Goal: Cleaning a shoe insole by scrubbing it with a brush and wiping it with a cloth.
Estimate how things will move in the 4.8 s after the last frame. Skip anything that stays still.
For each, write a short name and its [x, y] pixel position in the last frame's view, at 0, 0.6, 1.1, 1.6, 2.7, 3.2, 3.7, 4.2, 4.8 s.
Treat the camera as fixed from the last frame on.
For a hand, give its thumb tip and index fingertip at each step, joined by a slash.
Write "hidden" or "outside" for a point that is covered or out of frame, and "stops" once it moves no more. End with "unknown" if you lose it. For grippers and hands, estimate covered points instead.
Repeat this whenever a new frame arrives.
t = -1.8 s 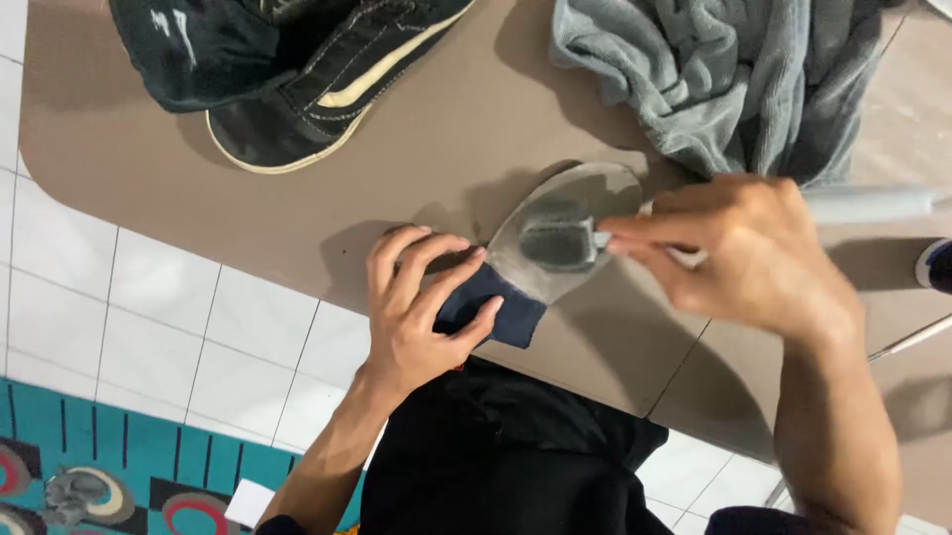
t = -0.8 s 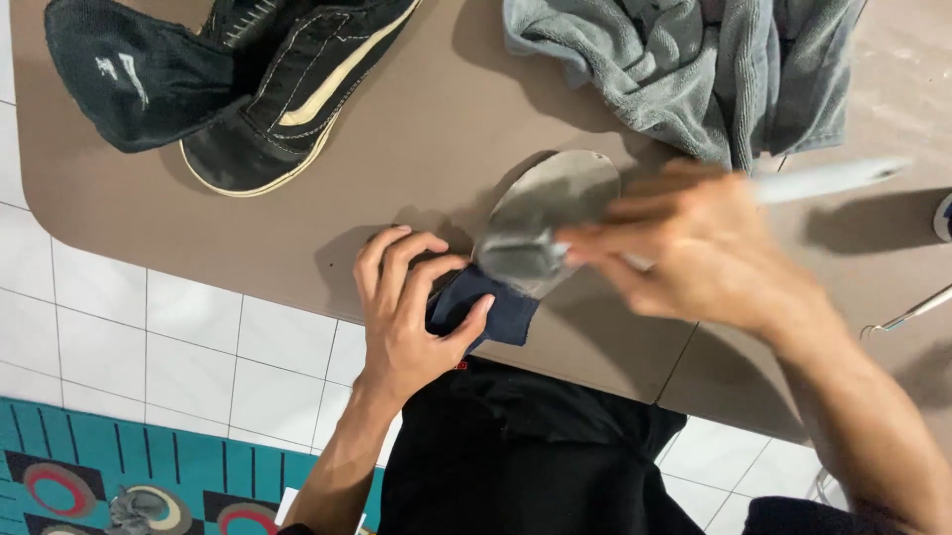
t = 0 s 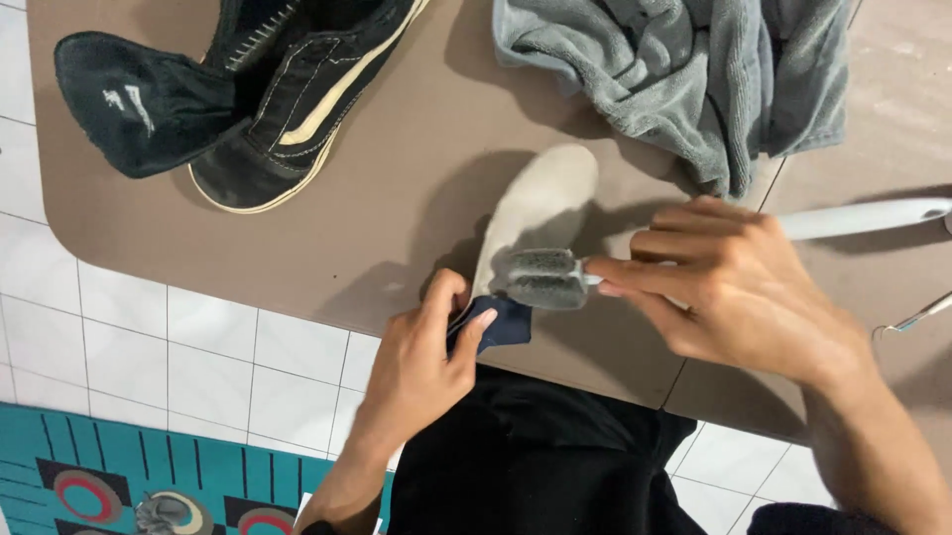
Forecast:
long-handled grey scrub brush: [793, 226] [784, 199] [765, 190] [830, 173] [746, 202] [760, 188] [747, 184] [753, 203] [700, 256]
left hand: [490, 314]/[461, 314] [486, 302]/[465, 233] [489, 300]/[476, 226] [494, 300]/[480, 223] [496, 302]/[463, 209] [471, 296]/[477, 281] [460, 294]/[466, 298] [468, 291]/[470, 296] [468, 295]/[469, 308]
right hand: [607, 282]/[591, 269] [626, 287]/[602, 271] [599, 285]/[582, 271] [637, 224]/[622, 221] [604, 224]/[561, 258] [574, 222]/[576, 219] [566, 207]/[556, 223] [587, 207]/[567, 221] [527, 258]/[530, 253]

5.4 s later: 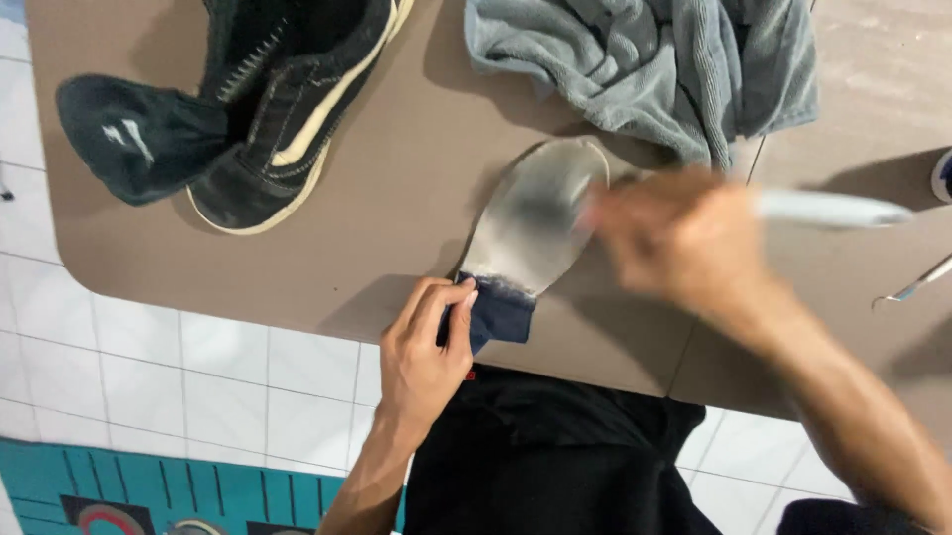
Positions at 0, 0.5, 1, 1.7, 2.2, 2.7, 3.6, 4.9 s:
long-handled grey scrub brush: [769, 205] [830, 255] [772, 227] [726, 219] [743, 220] [770, 237] [776, 250] [823, 238]
left hand: [466, 295]/[472, 293] [470, 297]/[472, 298] [463, 293]/[469, 297] [466, 294]/[467, 309] [471, 290]/[462, 317] [465, 293]/[468, 309] [470, 293]/[473, 304] [475, 298]/[480, 306]
right hand: [605, 202]/[598, 198] [654, 249]/[657, 238] [588, 274]/[589, 268] [548, 267]/[553, 254] [554, 272]/[561, 257] [591, 289]/[592, 280] [592, 291]/[594, 282] [656, 265]/[626, 258]

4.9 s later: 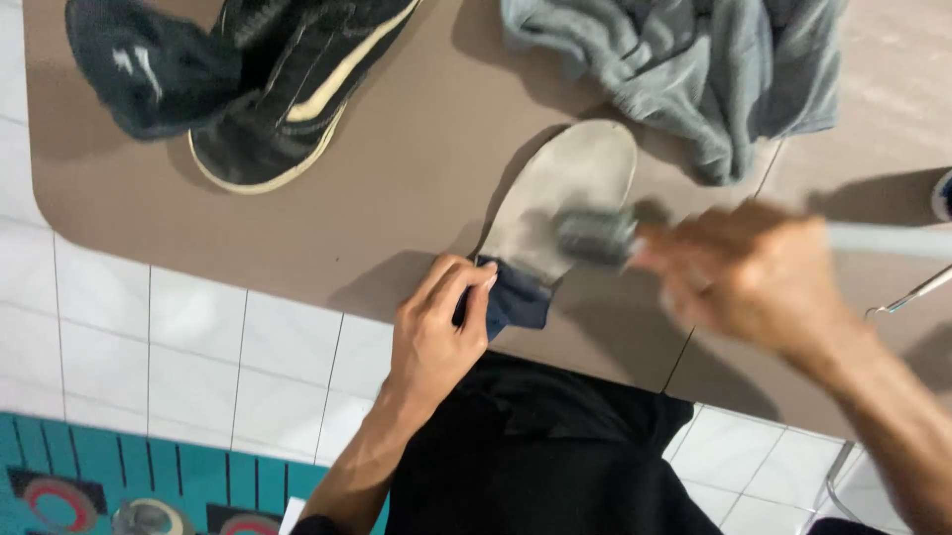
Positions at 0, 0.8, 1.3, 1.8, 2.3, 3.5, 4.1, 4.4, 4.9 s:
long-handled grey scrub brush: [839, 236] [780, 254] [841, 238] [800, 239] [760, 218] [860, 228] [854, 269] [799, 282] [764, 274]
right hand: [669, 255]/[640, 246] [580, 273]/[587, 253] [652, 253]/[642, 262] [653, 237]/[616, 253] [609, 210]/[589, 226] [663, 163]/[679, 157] [703, 219]/[701, 263] [653, 258]/[660, 244] [644, 253]/[650, 269]

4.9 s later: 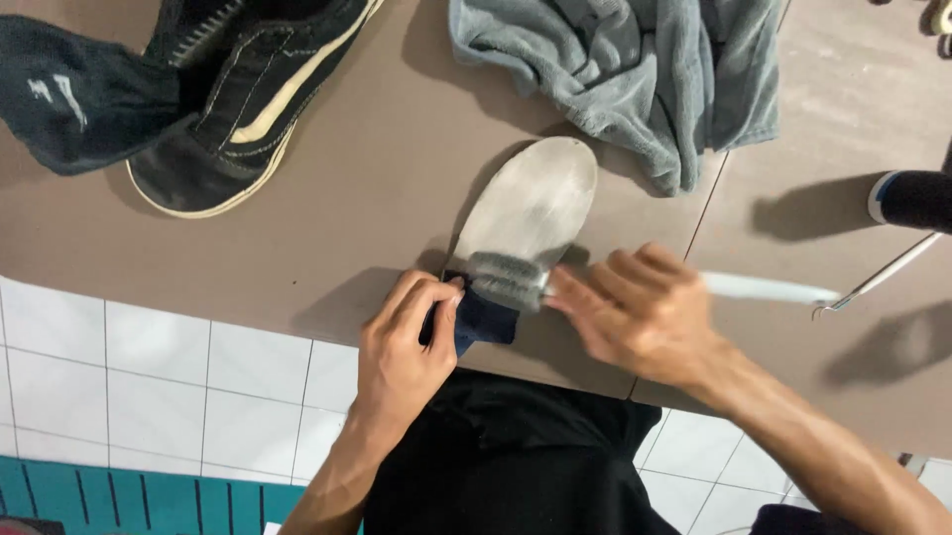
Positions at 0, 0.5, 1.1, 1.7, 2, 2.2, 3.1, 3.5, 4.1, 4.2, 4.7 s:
long-handled grey scrub brush: [717, 284] [714, 255] [695, 267] hidden hidden hidden [832, 201] [744, 264] [714, 294] [740, 271] [710, 305]
left hand: [455, 292]/[459, 301] [455, 291]/[457, 303] [455, 290]/[460, 300] [459, 295]/[462, 293] [460, 300]/[463, 291] [464, 301]/[466, 283] [458, 292]/[463, 278] [461, 292]/[463, 294] stops
right hand: [603, 266]/[611, 281] [565, 215]/[577, 235] [582, 240]/[570, 242] unknown

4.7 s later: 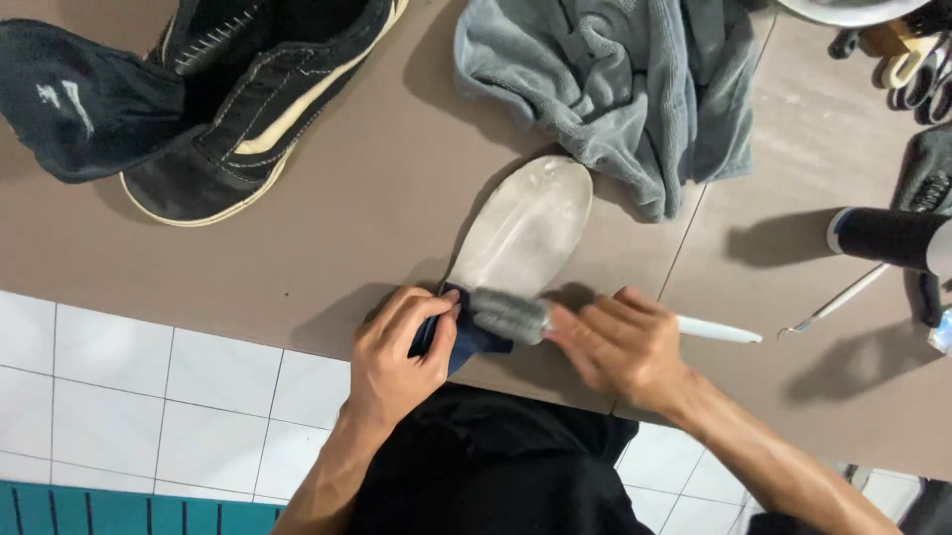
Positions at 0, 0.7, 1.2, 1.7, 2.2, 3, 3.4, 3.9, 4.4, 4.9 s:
long-handled grey scrub brush: [687, 325] [742, 260] [692, 268] [677, 300] [779, 253] [834, 151] [825, 153] stops
grey insole with navy fabric: [494, 276] [496, 281] [491, 280] [492, 278] [472, 299] [466, 296] [464, 285] [459, 295] [451, 299] [453, 274]
grey towel: [613, 89] [613, 89] [613, 89] [613, 89] [613, 89] [613, 89] [626, 83] [555, 97] [541, 99] [549, 101]
left hand: [454, 305]/[458, 306] [457, 308]/[460, 309] [453, 309]/[455, 312] [454, 309]/[457, 310] [431, 332]/[410, 276] [425, 329]/[419, 310] [423, 327]/[417, 300] [425, 317]/[420, 306] [414, 309]/[412, 299] [414, 304]/[414, 295]
right hand: [576, 303]/[584, 313] [597, 208]/[598, 198] [575, 244]/[578, 250] [563, 272]/[571, 277] [779, 248]/[786, 219] [901, 98]/outside [685, 197]/[677, 190] [475, 247]/[464, 251] [468, 291]/[452, 294] [506, 251]/[498, 254]

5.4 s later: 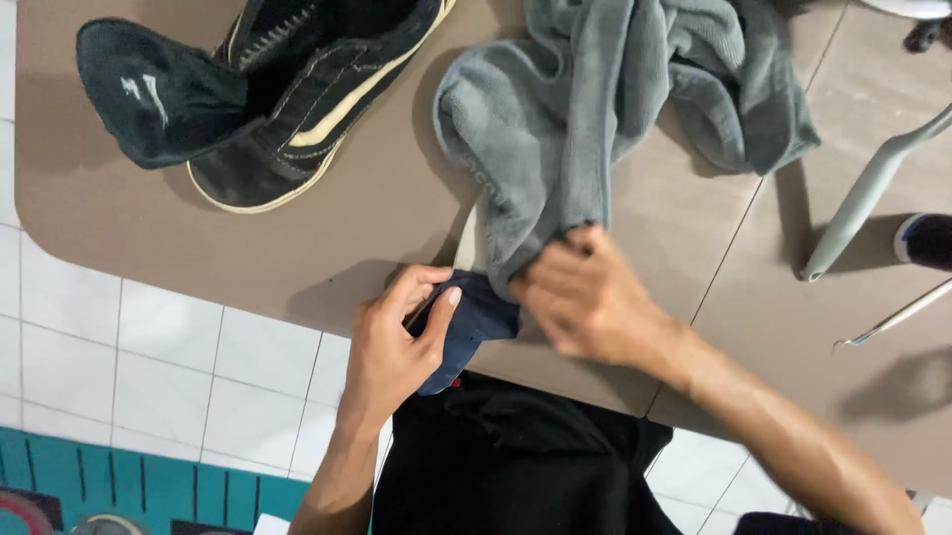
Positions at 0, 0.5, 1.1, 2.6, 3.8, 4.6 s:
grey towel: [602, 111] [605, 92] [656, 54] [662, 52] [606, 86] [647, 29]
left hand: [454, 295]/[451, 280] [454, 292]/[452, 277] [453, 297]/[433, 279] [490, 267]/[472, 235] [458, 240]/[420, 227] [455, 219]/[423, 196]
right hand: [537, 271]/[557, 293] [479, 261]/[477, 274] [567, 131]/[568, 138] [499, 132]/[506, 127] [494, 190]/[494, 185] [630, 84]/[638, 73]

